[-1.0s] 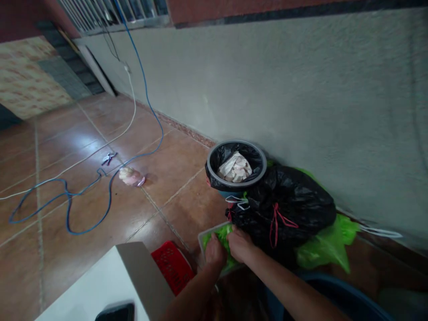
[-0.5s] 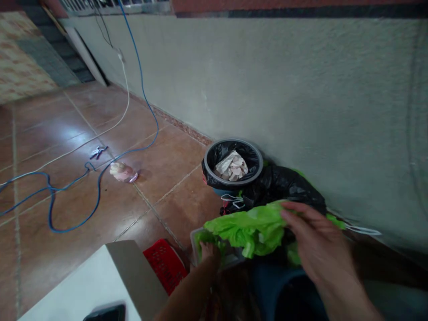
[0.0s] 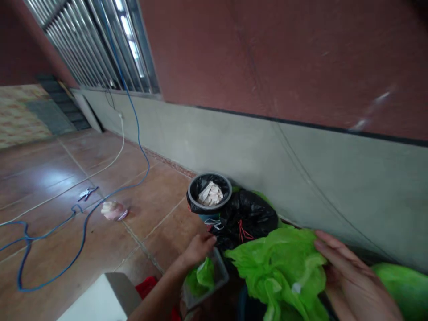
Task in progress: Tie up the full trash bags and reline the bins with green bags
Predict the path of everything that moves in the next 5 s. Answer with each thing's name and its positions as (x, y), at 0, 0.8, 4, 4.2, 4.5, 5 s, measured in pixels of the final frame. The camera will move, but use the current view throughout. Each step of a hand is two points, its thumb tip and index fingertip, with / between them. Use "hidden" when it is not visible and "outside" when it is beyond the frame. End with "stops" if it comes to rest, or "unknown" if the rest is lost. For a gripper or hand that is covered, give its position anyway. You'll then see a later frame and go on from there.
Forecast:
green plastic trash bag: (284, 270) outside outside outside outside outside
right hand: (314, 244)/(311, 232) outside (300, 319)/(291, 320) unknown

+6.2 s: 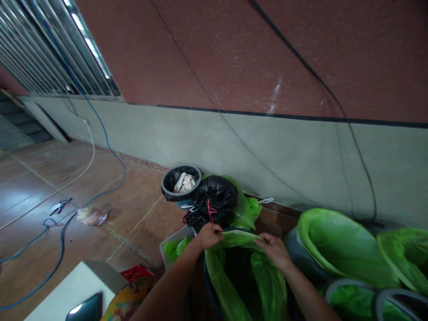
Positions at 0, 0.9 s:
left hand: (221, 236)/(224, 239) (219, 228)/(219, 231)
right hand: (255, 240)/(255, 243) (254, 231)/(253, 235)

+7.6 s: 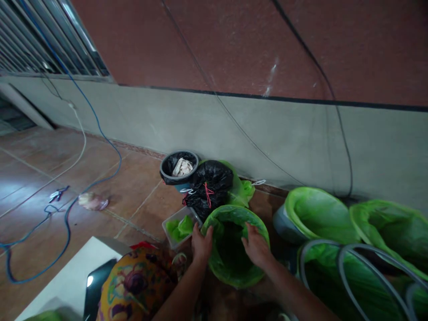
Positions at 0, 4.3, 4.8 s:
left hand: (210, 229)/(200, 223) (236, 254)/(238, 245) (239, 288)/(240, 281)
right hand: (247, 237)/(247, 225) (243, 245)/(238, 238) (340, 274)/(341, 271)

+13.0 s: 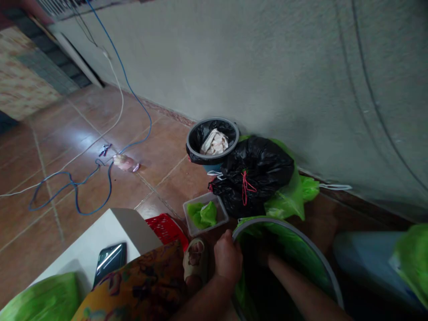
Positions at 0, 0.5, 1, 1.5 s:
green plastic trash bag: (281, 263) (285, 264) (284, 265) (284, 279)
round blue trash bin: (282, 276) (287, 276) (286, 278) (283, 288)
gray bin rim ring: (286, 269) (288, 270) (286, 273) (281, 285)

